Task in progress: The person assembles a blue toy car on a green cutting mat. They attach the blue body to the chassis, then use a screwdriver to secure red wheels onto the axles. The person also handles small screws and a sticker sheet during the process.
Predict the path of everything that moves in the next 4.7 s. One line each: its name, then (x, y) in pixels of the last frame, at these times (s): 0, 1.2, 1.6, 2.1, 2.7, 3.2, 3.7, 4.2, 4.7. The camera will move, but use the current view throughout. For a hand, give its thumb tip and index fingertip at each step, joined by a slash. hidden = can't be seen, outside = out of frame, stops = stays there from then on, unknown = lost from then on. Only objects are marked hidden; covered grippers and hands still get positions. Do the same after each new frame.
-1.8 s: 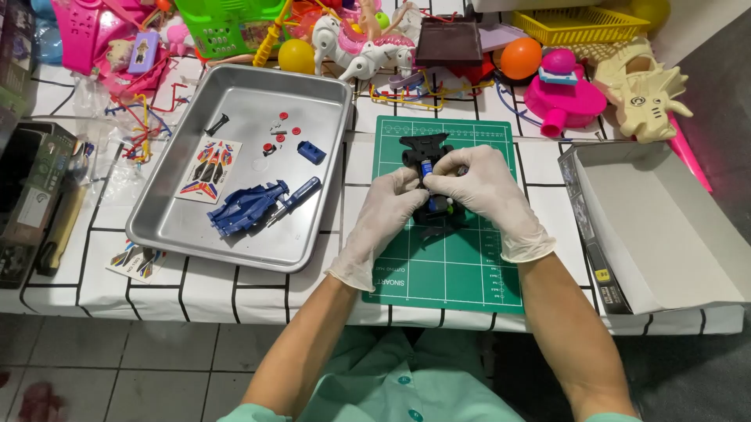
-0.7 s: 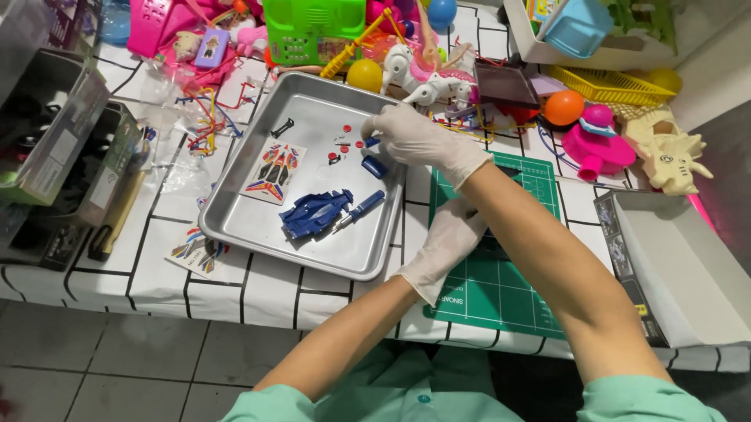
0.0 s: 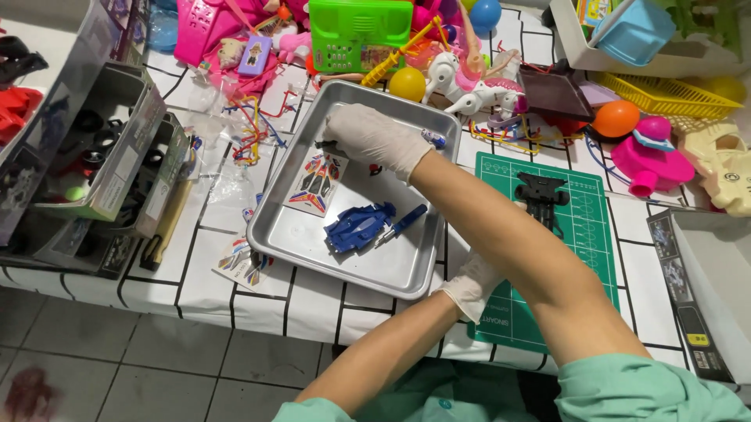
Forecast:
black toy car chassis: (540, 211) (555, 224) (553, 225) (551, 232) (548, 234) (553, 233) stops
black plastic battery clip: (325, 144) (559, 216) (553, 217) (552, 223) (551, 227) (555, 224) stops
left hand: (531, 221)/(526, 217) (564, 237)/(550, 201) (559, 238)/(550, 202) (572, 229)/(564, 212) (560, 231)/(549, 221) (571, 228)/(558, 219) (575, 220)/(565, 214) (574, 223)/(558, 211) (546, 231)/(535, 178)
right hand: (337, 140)/(326, 142) (571, 220)/(567, 210) (566, 220)/(562, 212) (562, 227)/(557, 219) (566, 229)/(565, 224) (582, 223)/(585, 216) (556, 231)/(578, 176) (561, 232)/(575, 177) (566, 227)/(581, 179)

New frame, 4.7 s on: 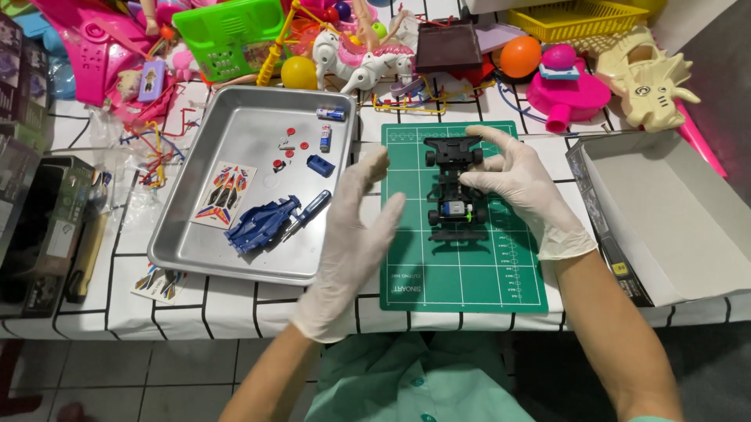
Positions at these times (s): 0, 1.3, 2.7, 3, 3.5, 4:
black toy car chassis: (454, 190) (454, 208) (449, 189) (444, 187) (450, 189) (458, 193)
blue toy car body shell: (262, 225) (458, 161) (479, 143) (472, 166) (469, 182) (466, 189)
left hand: (403, 195)/(381, 145) (476, 164)/(458, 140) (454, 183)/(411, 152) (451, 182)/(403, 149) (455, 183)/(416, 139) (443, 165)/(451, 160)
right hand: (455, 184)/(468, 132) (456, 198)/(456, 143) (471, 175)/(475, 122) (470, 195)/(476, 148) (467, 206)/(478, 164) (468, 210)/(478, 171)

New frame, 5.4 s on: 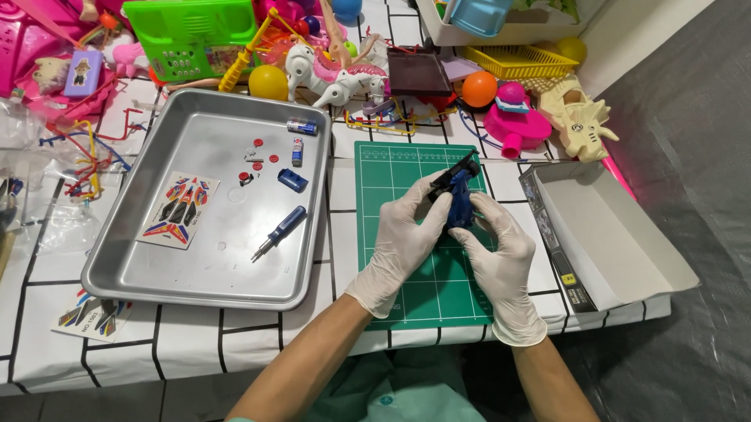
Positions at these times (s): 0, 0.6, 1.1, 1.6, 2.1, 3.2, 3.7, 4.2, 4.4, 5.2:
black toy car chassis: (447, 197) (445, 197) (435, 202) (438, 204) (437, 209) (428, 199) (415, 189) (427, 200) (445, 216) (433, 204)
blue toy car body shell: (460, 200) (453, 199) (437, 198) (441, 205) (438, 207) (429, 195) (415, 186) (428, 197) (446, 215) (434, 202)
left hand: (447, 197)/(449, 172) (448, 191)/(437, 163) (456, 196)/(442, 185) (451, 195)/(444, 201) (442, 192)/(440, 205) (448, 190)/(437, 197) (424, 182)/(427, 180) (439, 196)/(438, 196) (460, 218)/(423, 225) (444, 198)/(437, 208)
right hand: (452, 227)/(473, 198) (442, 225)/(465, 194) (453, 219)/(452, 192) (456, 226)/(454, 194) (450, 221)/(454, 195) (447, 227)/(443, 192) (432, 205)/(423, 185) (446, 232)/(446, 211) (464, 247)/(462, 236) (475, 233)/(468, 223)

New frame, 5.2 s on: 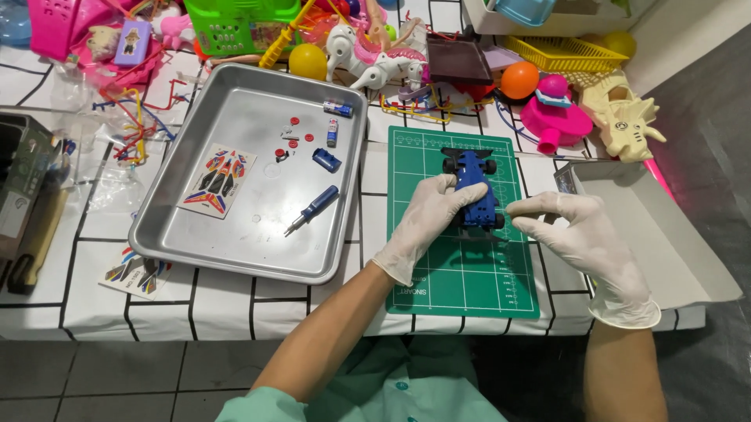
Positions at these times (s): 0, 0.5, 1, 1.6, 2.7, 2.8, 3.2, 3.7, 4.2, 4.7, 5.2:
black toy car chassis: (473, 191) (450, 156) (450, 155) (424, 154) (426, 148) stops
blue toy car body shell: (474, 189) (451, 153) (451, 151) (426, 151) (431, 145) stops
small black body latch: (282, 158) (282, 158) (290, 159) (429, 124) (467, 166) (465, 166) (469, 165) (468, 165) (467, 166) (468, 169) (473, 166)
left hand: (485, 185)/(476, 195) (473, 164)/(456, 163) (458, 150)/(440, 153) (441, 136)/(434, 142) (444, 143)/(426, 143) (443, 146)/(425, 146) (454, 144)/(428, 128) (449, 143)/(425, 134) (443, 145)/(423, 139) (446, 145)/(427, 143) (450, 142)/(428, 133)
right hand: (513, 223)/(506, 213) (317, 156)/(301, 149) (299, 159)/(292, 157) (429, 133)/(426, 121) (466, 169)/(468, 168) (464, 168)/(467, 167) (470, 168)/(474, 159) (462, 170)/(473, 155) (462, 168)/(469, 158) (463, 166)/(469, 162) (475, 163)/(477, 157)

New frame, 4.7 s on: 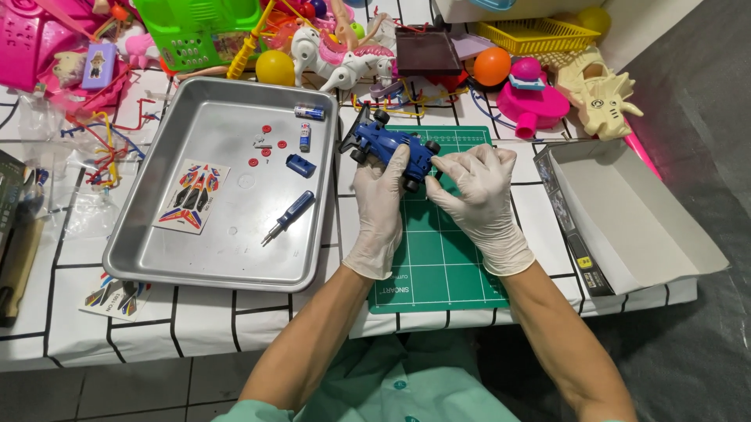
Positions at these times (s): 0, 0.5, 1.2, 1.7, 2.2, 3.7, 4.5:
black toy car chassis: (388, 149) (391, 149) (387, 147) (395, 150) (409, 148) stops
blue toy car body shell: (393, 148) (396, 148) (391, 146) (397, 148) (411, 147) stops
small blue rear spoiler: (300, 165) (300, 165) (300, 165) (300, 165) hidden (448, 163) (449, 167)
left hand: (410, 146)/(395, 145) (413, 144)/(393, 135) (415, 149)/(386, 134) (419, 145)/(396, 136) (419, 144)/(401, 144) (431, 150)/(390, 132) (437, 151)/(394, 130)
right hand: (428, 167)/(433, 162) (441, 162)/(441, 156) (435, 159)/(428, 162) (432, 146)/(428, 141) (301, 166)/(292, 161) (448, 164)/(450, 142) (442, 172)/(450, 147)

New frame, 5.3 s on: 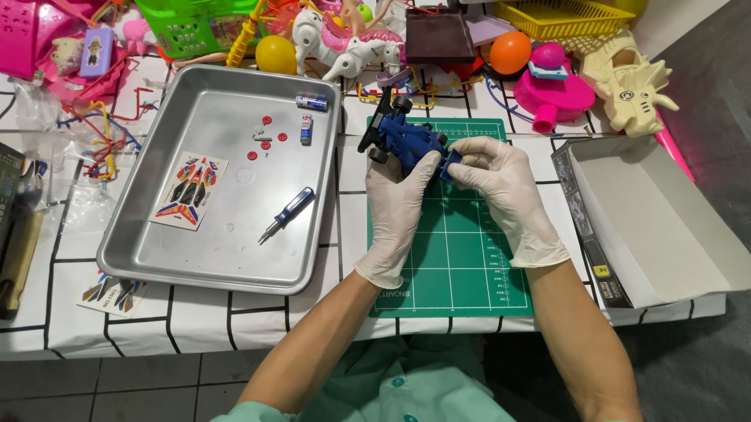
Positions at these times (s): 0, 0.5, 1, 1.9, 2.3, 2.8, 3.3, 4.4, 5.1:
small blue rear spoiler: (451, 165) (447, 166) (443, 173) (441, 172) (439, 174) (449, 173) (441, 180) (447, 177) (439, 181)
left hand: (441, 155)/(399, 126) (448, 159)/(414, 132) (439, 161)/(414, 140) (433, 159)/(407, 139) (433, 163)/(410, 140) (448, 160)/(425, 138) (438, 164)/(415, 145) (449, 161)/(426, 142) (442, 164)/(424, 154)
right hand: (443, 169)/(453, 147) (441, 171)/(452, 151) (438, 175)/(449, 159) (433, 175)/(445, 160) (434, 176)/(446, 160) (443, 169)/(449, 154) (440, 176)/(449, 168) (443, 167)/(450, 158) (440, 173)/(446, 169)

